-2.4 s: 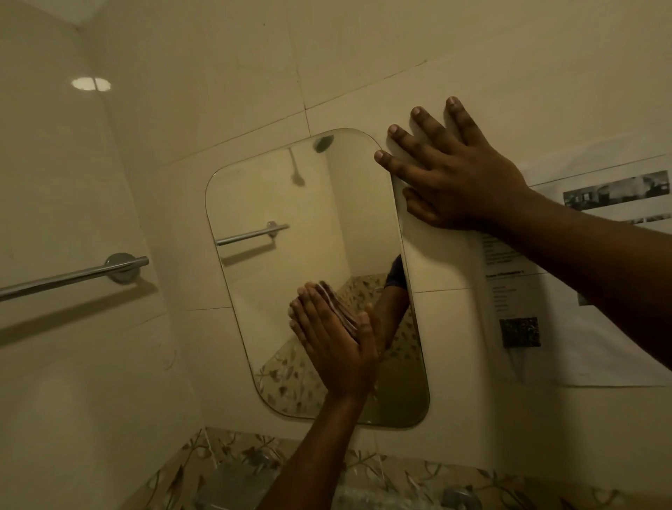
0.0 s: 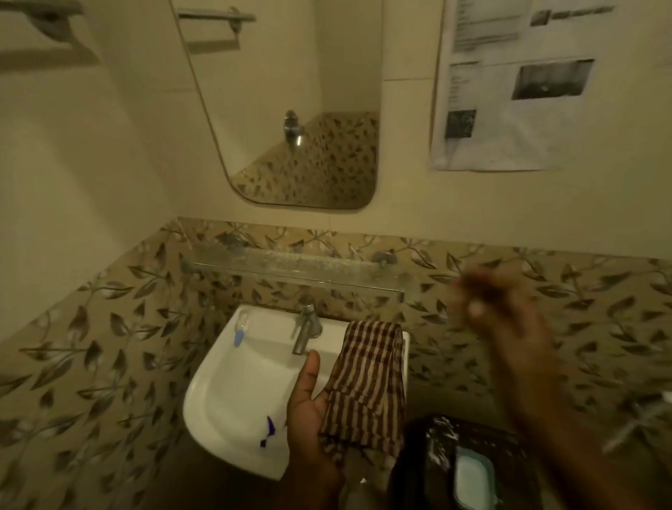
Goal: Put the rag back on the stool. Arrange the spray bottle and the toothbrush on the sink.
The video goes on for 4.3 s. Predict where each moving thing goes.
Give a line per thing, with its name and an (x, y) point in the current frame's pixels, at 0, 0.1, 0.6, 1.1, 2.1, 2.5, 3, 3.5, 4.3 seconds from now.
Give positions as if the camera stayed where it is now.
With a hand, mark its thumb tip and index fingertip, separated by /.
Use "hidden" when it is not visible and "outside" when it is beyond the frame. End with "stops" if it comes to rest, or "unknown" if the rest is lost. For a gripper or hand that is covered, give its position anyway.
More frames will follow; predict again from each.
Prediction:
brown checked rag: (365, 389) (389, 398) (492, 458) (484, 505) (473, 467) (474, 465) (477, 467) (475, 463) (473, 458)
left hand: (323, 352)/(371, 349) (348, 356)/(398, 355) (456, 399)/(499, 420) (482, 502)/(475, 495) (461, 476)/(455, 466) (461, 474)/(455, 461) (474, 493)/(466, 462) (474, 470)/(471, 433) (292, 401)/(283, 383)
right hand: (461, 298)/(459, 271) (459, 382)/(441, 348) (535, 448)/(513, 426) outside/(496, 502) (485, 483)/(486, 483) (486, 484)/(490, 475) (476, 492)/(482, 478) (478, 481)/(480, 450) (358, 404)/(353, 369)

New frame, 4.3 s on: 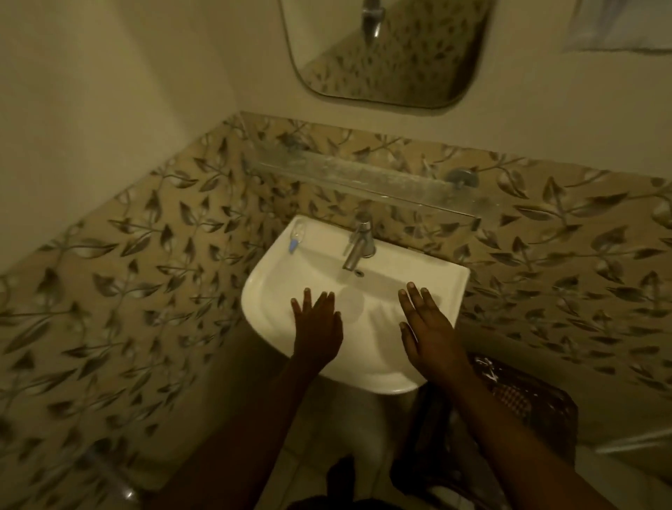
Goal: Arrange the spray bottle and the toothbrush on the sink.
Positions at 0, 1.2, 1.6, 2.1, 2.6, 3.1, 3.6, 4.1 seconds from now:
white spray bottle with blue trigger: (350, 305) (350, 305) (349, 310) (339, 280) (326, 250) (309, 235) (329, 221) (319, 218)
left hand: (337, 311)/(330, 293) (339, 326)/(334, 314) (332, 277)/(324, 270) (278, 199)/(308, 230) (336, 268)/(310, 252) (324, 243)/(298, 230) (344, 230)/(324, 221) (334, 229)/(311, 218)
right hand: (402, 325)/(403, 293) (372, 339)/(370, 303) (339, 341)/(360, 294) (318, 311)/(342, 273) (307, 271)/(331, 244) (316, 277)/(339, 246) (368, 312)/(377, 292) (369, 317)/(370, 301)

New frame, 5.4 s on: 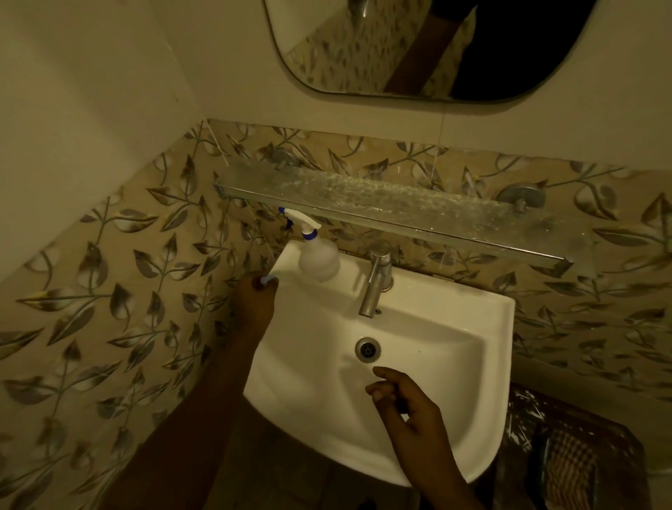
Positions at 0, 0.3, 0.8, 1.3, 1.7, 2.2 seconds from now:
small clear bottle with blue cap: (269, 280) (315, 306) (360, 319) (343, 301) (344, 264) (353, 264)
left hand: (275, 279)/(271, 283) (308, 297)/(292, 271) (363, 324)/(352, 291) (353, 316)/(344, 293) (354, 274)/(344, 261) (359, 271)/(355, 267)
right hand: (376, 393)/(371, 372) (328, 363)/(349, 318) (345, 342)/(362, 324) (356, 344)/(376, 325) (385, 379)/(383, 367) (403, 384)/(400, 375)

